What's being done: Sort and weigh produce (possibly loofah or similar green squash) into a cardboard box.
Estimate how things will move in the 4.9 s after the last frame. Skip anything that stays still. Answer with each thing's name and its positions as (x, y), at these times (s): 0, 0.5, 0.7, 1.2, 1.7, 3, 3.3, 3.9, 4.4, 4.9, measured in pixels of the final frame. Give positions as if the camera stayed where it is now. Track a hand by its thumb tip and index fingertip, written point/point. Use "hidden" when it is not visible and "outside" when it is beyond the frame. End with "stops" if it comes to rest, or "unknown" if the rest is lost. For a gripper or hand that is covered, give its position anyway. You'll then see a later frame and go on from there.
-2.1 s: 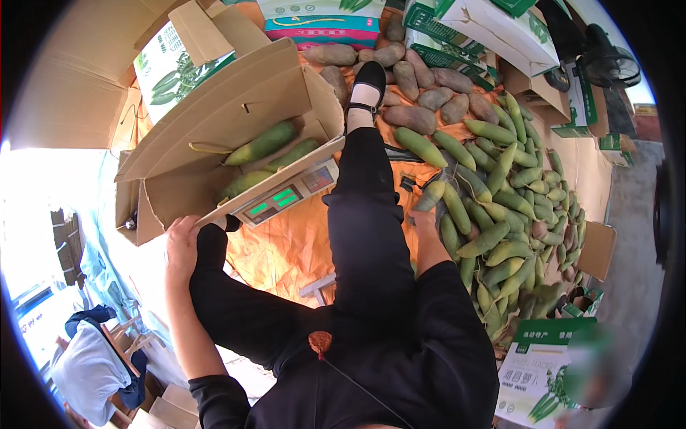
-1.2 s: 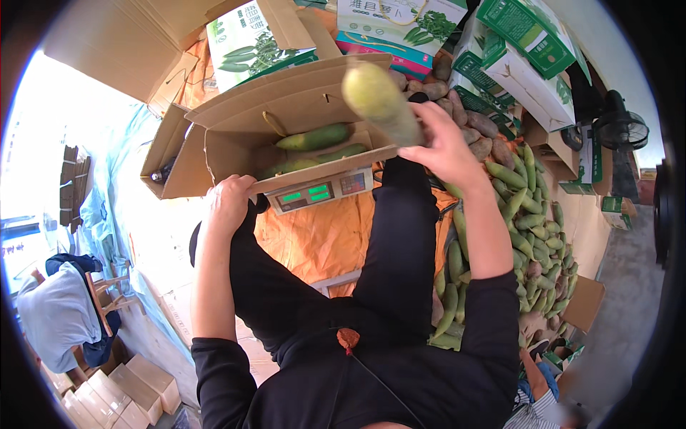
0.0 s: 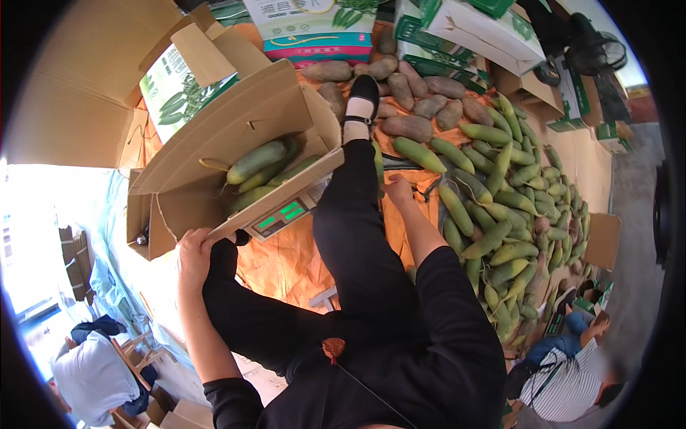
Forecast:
green radish: (378, 163) (388, 146) (392, 137) (407, 109) (269, 144) (287, 164) stops
green radish: (419, 154) (419, 154) (419, 154) (419, 154) (419, 154) (405, 156) (410, 160) (419, 169) (344, 101) (222, 192)
right hand: (384, 187)/(392, 179) (391, 168)/(380, 169) (400, 172)/(391, 173) (398, 143)/(408, 110) (298, 158)/(281, 121) (411, 171)/(418, 147) (408, 190)/(415, 167) (417, 190)/(428, 177) (367, 134)/(364, 78) (236, 183)/(220, 167)

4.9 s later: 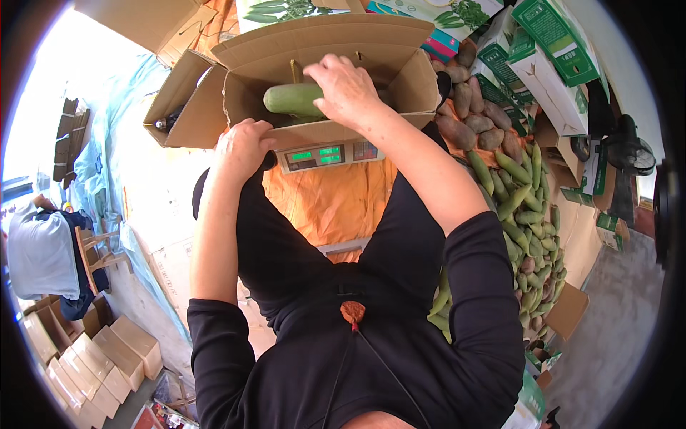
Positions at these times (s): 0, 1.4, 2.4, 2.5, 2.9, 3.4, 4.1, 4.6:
green radish: (297, 100) (287, 109) stops
reddish sweet potato: hidden hidden (465, 82) (421, 60) (381, 96) stops
right hand: (319, 97)/(312, 76) (415, 280)/(435, 269) (454, 103)/(478, 59) (421, 86)/(432, 36) (414, 82)/(415, 51) (423, 254)/(424, 248) (416, 277)/(418, 275) (452, 253)/(459, 249)

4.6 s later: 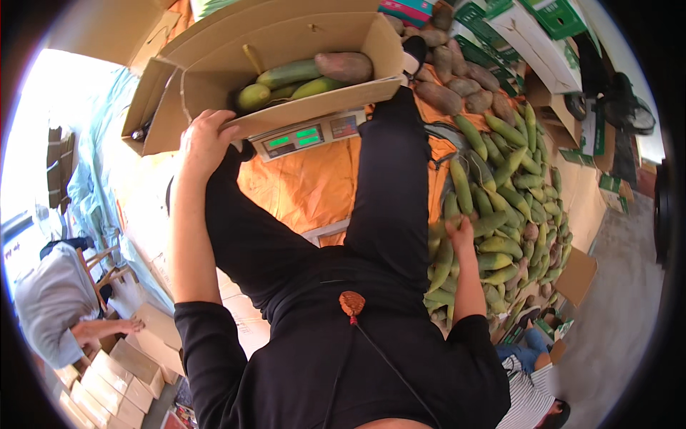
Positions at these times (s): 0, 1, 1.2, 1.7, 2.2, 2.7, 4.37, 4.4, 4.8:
cardboard produce box with rope handles: (287, 64) (287, 64) (287, 64) (287, 64) (287, 64) (281, 68) (175, 282) (182, 285) (224, 300)
reddish sweet potato: (344, 68) (344, 68) (339, 66) (328, 63) (335, 63) (335, 63) (335, 63) (335, 63) hidden
green radish: (442, 228) (333, 38) (290, 64) (306, 91) stops
left hand: (231, 128)/(229, 115) (231, 133)/(229, 121) (229, 134)/(227, 121) (226, 132)/(223, 118) (196, 123)/(192, 103) (203, 116)/(191, 121) (173, 335)/(174, 341) (181, 338)/(182, 344) (225, 340)/(226, 343)
right hand: (446, 223)/(453, 218) (383, 27)/(388, 17) (319, 53)/(325, 40) (343, 69)/(342, 58) (374, 40)/(377, 29) (385, 54)/(398, 47) (190, 223)/(195, 216) (196, 232)/(201, 226) (228, 260)/(228, 249)

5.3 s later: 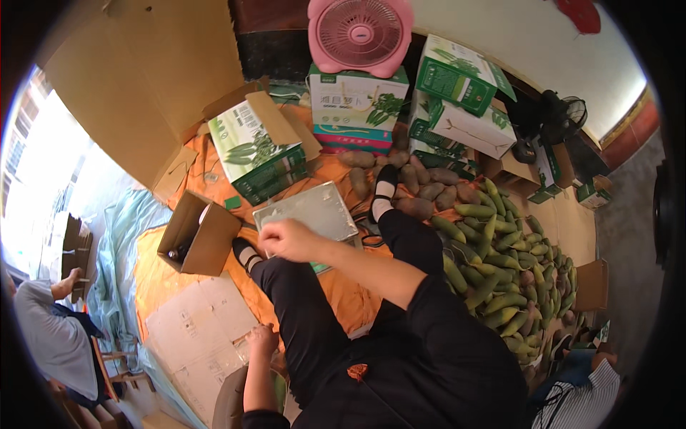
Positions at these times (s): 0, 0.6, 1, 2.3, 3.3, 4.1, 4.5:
green and white produce box: (461, 75) (461, 75) (461, 75) (470, 111) (304, 193) (297, 208) (297, 203)
left hand: (275, 332)/(272, 330) (274, 376)/(271, 369) (277, 364)/(272, 356) (209, 303)/(206, 297) (253, 232)/(246, 224) (270, 253)/(271, 241) (264, 252)/(266, 245)
right hand: (262, 245)/(264, 244) (405, 168)/(404, 170) (479, 124)/(481, 123) (502, 111)/(500, 103) (336, 229)/(332, 199) (358, 196)/(353, 189) (404, 239)/(405, 233)

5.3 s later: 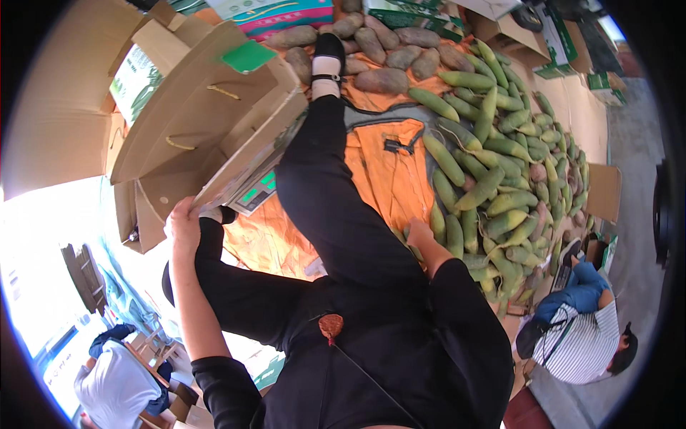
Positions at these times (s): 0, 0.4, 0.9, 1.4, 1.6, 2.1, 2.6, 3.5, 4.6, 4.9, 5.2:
green radish: (411, 238) (418, 194) (283, 60) (250, 141) (273, 109) stops
green radish: hidden hidden hidden hidden hidden hidden hidden hidden (226, 96) (206, 149) (226, 148)
left hand: (195, 208)/(193, 197) (199, 208)/(200, 198) (197, 209)/(203, 202) (201, 210)/(205, 202) (199, 211)/(201, 201) (204, 199)/(199, 185) (193, 206)/(189, 193) (210, 217)/(200, 185) (212, 214)/(200, 191) (210, 212)/(204, 196) (202, 208)/(206, 197)
right hand: (409, 236)/(410, 224) (416, 195)/(426, 175) (302, 74)/outside (241, 142)/(240, 120) (237, 120)/(232, 102) (417, 187)/(422, 179) (382, 236)/(384, 223) (407, 237)/(413, 222) (234, 93)/(238, 40) (193, 139)/(207, 109) (187, 145)/(190, 134)

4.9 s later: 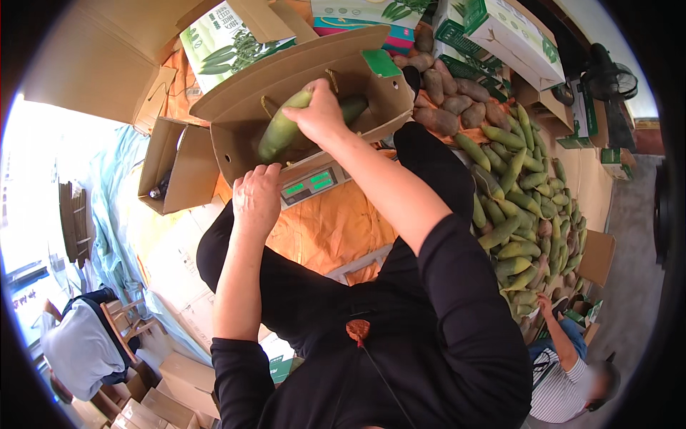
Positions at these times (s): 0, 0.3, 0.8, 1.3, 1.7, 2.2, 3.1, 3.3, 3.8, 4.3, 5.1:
green radish: (285, 124) (296, 134) stops
green radish: hidden hidden hidden (463, 273) (452, 294) (477, 164) (306, 126) (316, 111) stops
left hand: (278, 185)/(278, 167) (270, 179)/(276, 169) (271, 176)/(273, 162) (261, 176)/(267, 159) (273, 181)/(277, 168) (274, 178)/(281, 165) (285, 177)/(278, 168) (283, 166)/(273, 164) (289, 164)/(274, 165) (284, 170)/(267, 171) (292, 170)/(274, 172)
right hand: (286, 109)/(308, 87) (299, 109)/(300, 101) (460, 188)/(463, 183) (456, 285)/(472, 285) (457, 280)/(459, 284) (480, 191)/(486, 171) (336, 124)/(329, 112) (424, 116)/(422, 99) (441, 266)/(441, 262) (437, 287)/(439, 282) (477, 236)/(478, 234)

